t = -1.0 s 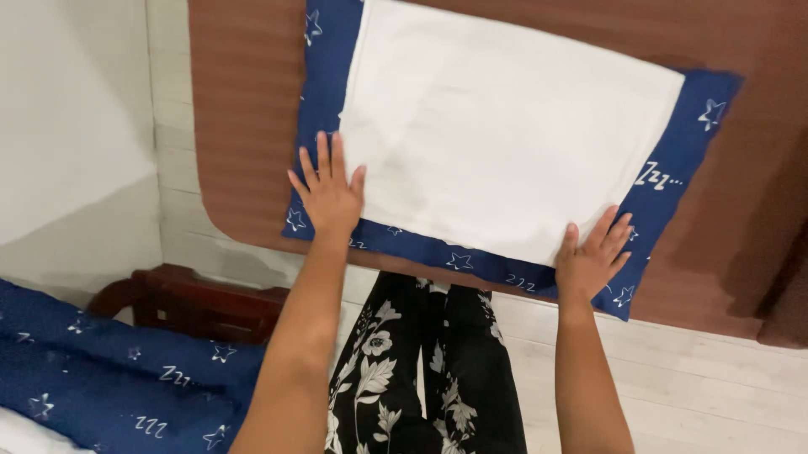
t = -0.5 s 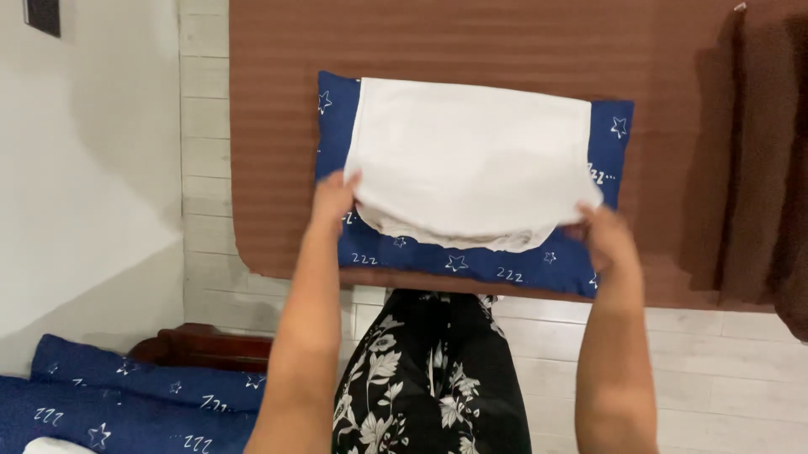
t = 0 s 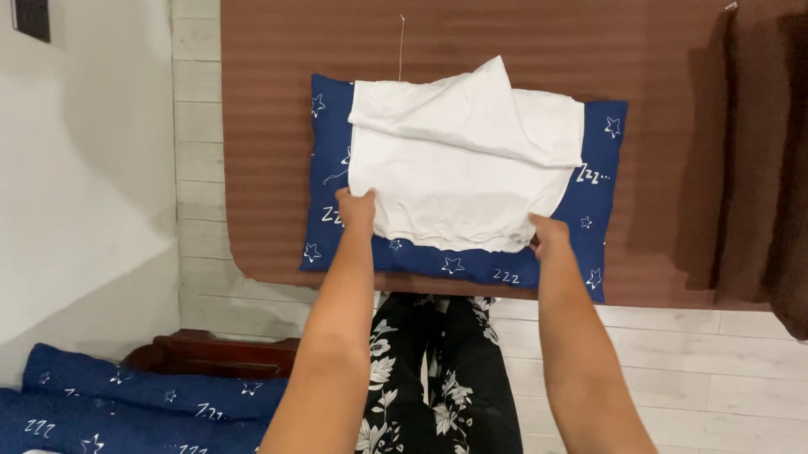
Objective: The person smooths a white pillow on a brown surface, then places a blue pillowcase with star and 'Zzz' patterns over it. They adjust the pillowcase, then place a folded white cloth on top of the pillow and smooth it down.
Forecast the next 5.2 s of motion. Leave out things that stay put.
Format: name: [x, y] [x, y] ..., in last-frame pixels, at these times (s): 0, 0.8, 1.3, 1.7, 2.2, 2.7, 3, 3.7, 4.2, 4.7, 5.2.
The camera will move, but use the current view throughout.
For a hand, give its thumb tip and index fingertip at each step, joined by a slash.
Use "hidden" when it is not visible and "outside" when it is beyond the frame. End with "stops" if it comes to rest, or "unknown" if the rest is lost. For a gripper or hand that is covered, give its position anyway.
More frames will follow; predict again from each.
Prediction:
white cloth: [462, 161] [464, 125] [458, 150] [458, 150] [458, 150] [458, 150] [458, 150] [458, 150] [465, 169] [464, 182] [448, 228]
left hand: [373, 191]/[348, 189] [345, 185]/[334, 162] [535, 258]/[531, 224] [390, 192]/[379, 165] [383, 197]/[370, 173] [554, 203]/[555, 172] [407, 139]/[402, 113] [485, 167]/[486, 140] [357, 119]/[327, 124] [345, 228]/[332, 192] [542, 247]/[534, 212]
right hand: [530, 210]/[540, 212] [579, 215]/[586, 191] [532, 226]/[549, 203] [527, 228]/[549, 208] [465, 170]/[475, 140] [536, 174]/[564, 154] [537, 177]/[559, 154] [528, 182]/[552, 157] [554, 114]/[549, 122] [592, 245]/[586, 245] [531, 221]/[544, 197]

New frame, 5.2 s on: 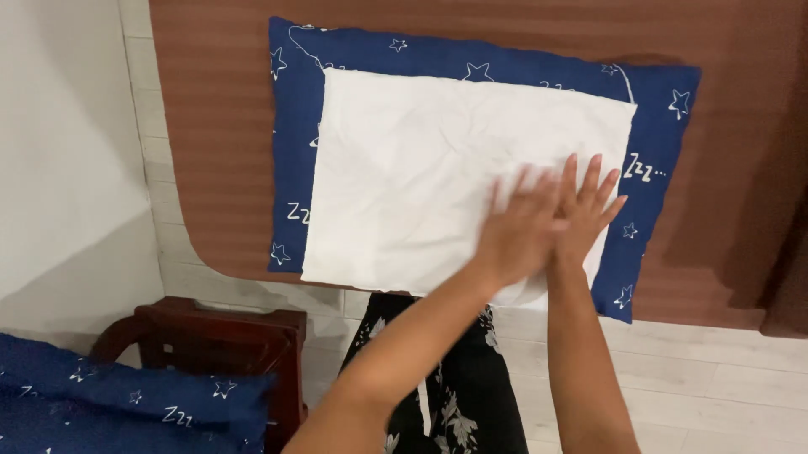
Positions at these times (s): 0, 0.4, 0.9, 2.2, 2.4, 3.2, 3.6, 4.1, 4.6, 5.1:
white cloth: [461, 183] [461, 183] [461, 183] [461, 183] [461, 183] [461, 183] [461, 183] [461, 183] [475, 199] [488, 145]
left hand: [560, 224]/[554, 179] [381, 115]/[368, 80] [366, 122]/[348, 89] [556, 184]/[553, 147] [463, 185]/[460, 148] [452, 131]/[451, 93] [468, 137]/[454, 103] [337, 195]/[322, 162] [310, 213]/[287, 223] [541, 171]/[540, 128]
right hand: [548, 188]/[568, 158] [550, 184]/[575, 157] [476, 141]/[490, 105] [555, 150]/[585, 120] [553, 149]/[584, 117] [555, 148]/[586, 117] [560, 150]/[591, 118] [566, 175]/[616, 143] [625, 273]/[625, 271] [605, 177]/[602, 181]

